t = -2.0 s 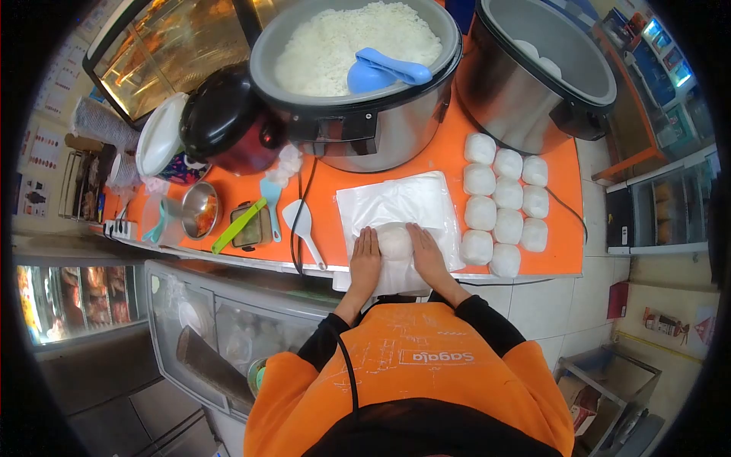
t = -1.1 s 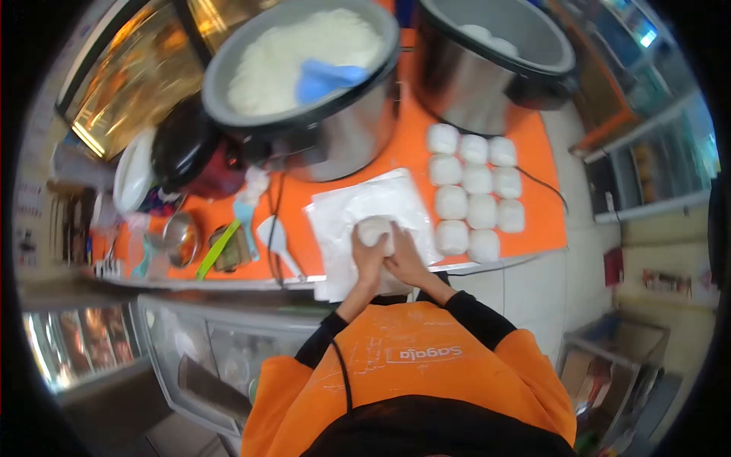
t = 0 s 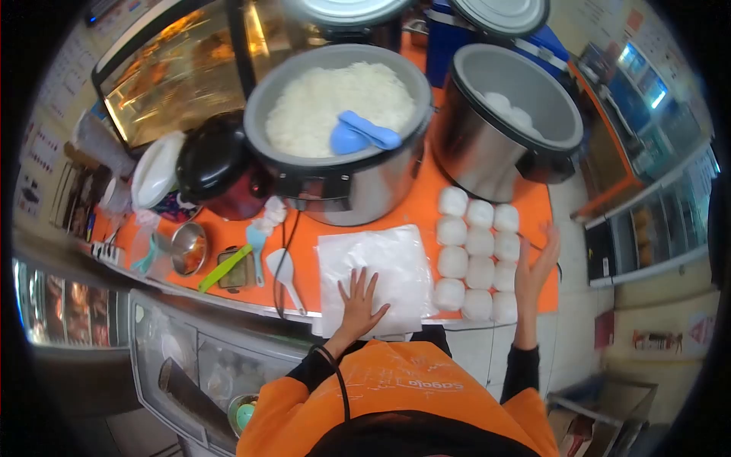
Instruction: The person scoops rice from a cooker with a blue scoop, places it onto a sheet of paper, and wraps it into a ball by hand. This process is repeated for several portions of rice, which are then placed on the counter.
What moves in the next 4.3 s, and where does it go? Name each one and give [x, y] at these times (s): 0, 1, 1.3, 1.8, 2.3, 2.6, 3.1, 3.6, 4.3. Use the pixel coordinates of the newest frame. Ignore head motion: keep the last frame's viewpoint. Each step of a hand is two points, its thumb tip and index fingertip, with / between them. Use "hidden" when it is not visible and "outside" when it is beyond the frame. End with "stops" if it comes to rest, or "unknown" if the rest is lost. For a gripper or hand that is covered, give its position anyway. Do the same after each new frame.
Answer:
blue rice scoop: [359, 134] [318, 125] [340, 147] [325, 124] [345, 157] [337, 151] [348, 149] [401, 233] [417, 206]
paper-wrapped rice ball: hidden hidden hidden hidden hidden hidden [325, 142] [378, 225] [367, 284]
left hand: [386, 304]/[376, 276] [310, 189]/[316, 180] [308, 190]/[315, 180] [313, 187]/[318, 181] [310, 189]/[317, 180] [311, 189]/[316, 181] [312, 193]/[316, 183] [360, 331]/[356, 299] [349, 330]/[352, 322]
right hand: [522, 241]/[542, 227] [307, 110]/[320, 110] [333, 125]/[358, 129] [324, 102]/[324, 102] [341, 130]/[349, 137] [318, 123]/[346, 128] [339, 129]/[361, 136] [401, 227]/[405, 246] [413, 227]/[426, 202]

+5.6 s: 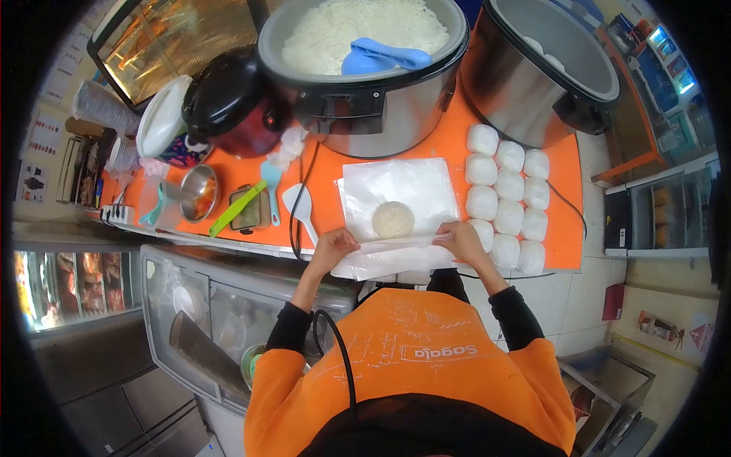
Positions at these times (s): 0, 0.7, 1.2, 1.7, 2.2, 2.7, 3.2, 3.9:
left hand: [359, 247]/[359, 242] [374, 261]/[373, 253] [360, 218]/[356, 216] [360, 227]/[352, 227] [360, 204]/[358, 197] [352, 213]/[347, 206] [391, 246]/[395, 221] [354, 188]/[341, 167]
right hand: [437, 242]/[442, 237] [434, 259]/[434, 253] [427, 217]/[431, 211] [404, 224]/[409, 203] [414, 189]/[413, 165] [393, 176]/[391, 165] [392, 180]/[396, 174] [410, 178]/[407, 157]

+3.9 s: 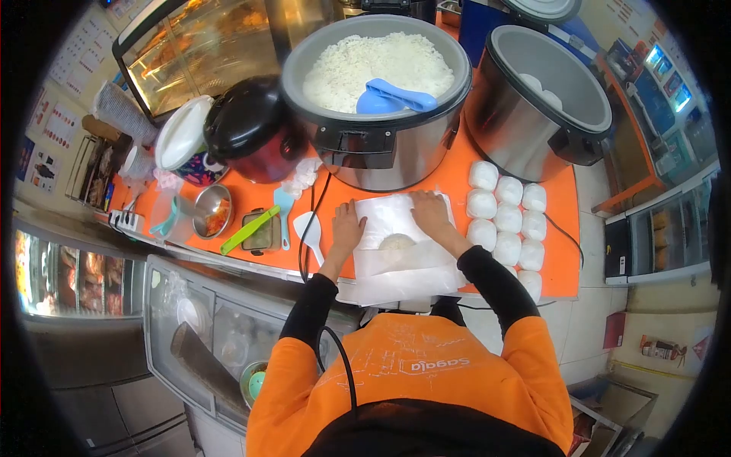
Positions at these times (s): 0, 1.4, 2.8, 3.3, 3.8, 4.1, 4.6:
paper-wrapped rice ball: [397, 249] [397, 253] [399, 257] [405, 251] [464, 235] [552, 215] [552, 204]
left hand: [362, 219]/[351, 198] [373, 273]/[377, 264] [410, 278]/[379, 246] [420, 260]/[390, 241] [469, 249]/[457, 225] [489, 254]/[477, 211] [411, 262]/[403, 237]
right hand: [414, 211]/[412, 192] [422, 260]/[419, 255] [416, 273]/[416, 244] [414, 276]/[418, 245] [472, 245]/[474, 225] [550, 215]/[557, 211] [570, 186]/[584, 185]

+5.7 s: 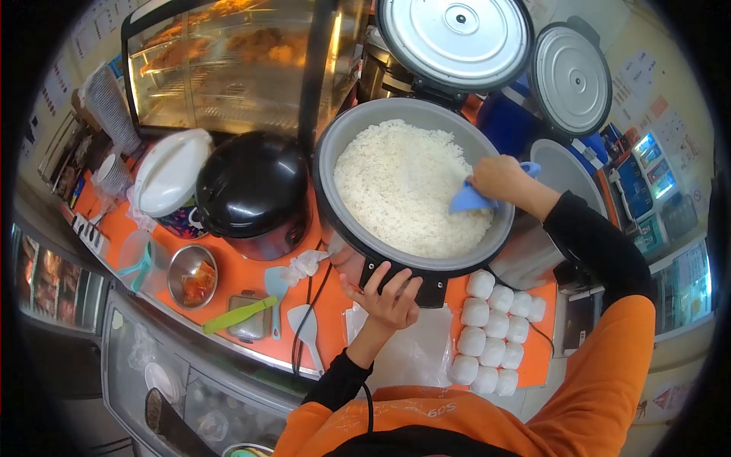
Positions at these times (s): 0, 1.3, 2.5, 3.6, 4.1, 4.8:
blue rice scoop: [472, 197] [420, 237] [397, 347] [441, 202] stops
paper-wrapped rice ball: hidden [423, 250] hidden [410, 362] stops
left hand: [409, 295]/[418, 281] [408, 294]/[416, 283] [387, 389]/[370, 361] [366, 380]/[367, 378] [372, 349]/[367, 347] [381, 328]/[396, 315]
right hand: [476, 184]/[486, 183] [431, 214]/[455, 227] [410, 364]/[412, 346] [422, 386]/[422, 378] [432, 350]/[438, 339] [431, 339]/[426, 327]

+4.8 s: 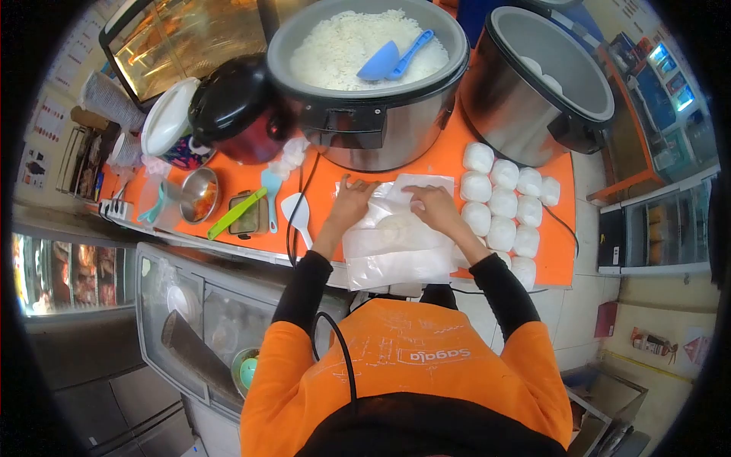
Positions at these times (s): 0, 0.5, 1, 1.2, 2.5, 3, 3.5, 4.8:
blue rice scoop: [389, 61] [389, 61] [389, 61] [389, 61] [389, 61] [389, 61] [389, 61] [318, 31]
paper-wrapped rice ball: [394, 231] [392, 234] [393, 229] [393, 234] [516, 230] [553, 220] stops
white wrapping paper sheet: hidden hidden [423, 193] [423, 193] [423, 193] [413, 236] [393, 232] [396, 221]
left hand: [365, 201]/[379, 185] [366, 255]/[370, 246] [371, 229]/[372, 203] [373, 235]/[377, 219] [489, 236]/[485, 200] [401, 219]/[397, 201] [349, 212]/[339, 197] [326, 118]/[339, 108]
right hand: [417, 207]/[407, 191] [423, 250]/[420, 242] [417, 229]/[414, 212] [414, 231]/[409, 216] [522, 228]/[523, 218] [556, 215]/[570, 212] [396, 247]/[400, 223] [321, 17]/[332, 20]

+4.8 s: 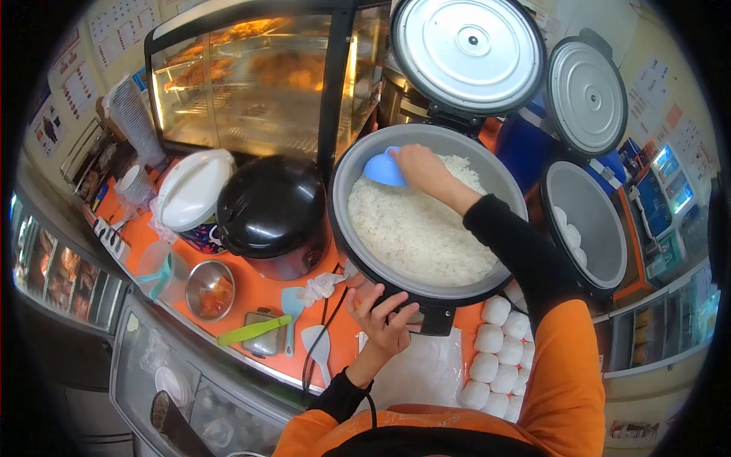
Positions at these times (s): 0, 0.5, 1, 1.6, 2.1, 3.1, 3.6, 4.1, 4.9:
blue rice scoop: [385, 169] [400, 248] [406, 223] [425, 260] [422, 248] [403, 365] [471, 217] [477, 221] [477, 221]
round rice portion: hidden hidden hidden [426, 278] [417, 251] [411, 342] [407, 373] stops
left hand: [400, 312]/[415, 306] [401, 313]/[411, 308] [400, 313]/[410, 309] [400, 313]/[407, 309] [399, 312]/[405, 308] [379, 423]/[389, 403] [365, 420]/[376, 412] [365, 399]/[366, 393] [386, 341]/[390, 331]
right hand: [395, 156]/[402, 159] [392, 229]/[423, 239] [421, 202]/[429, 196] [443, 243]/[439, 238] [444, 245]/[456, 257] [413, 389]/[418, 370] [520, 348]/[565, 315] [440, 398]/[441, 395] [431, 338]/[433, 332]

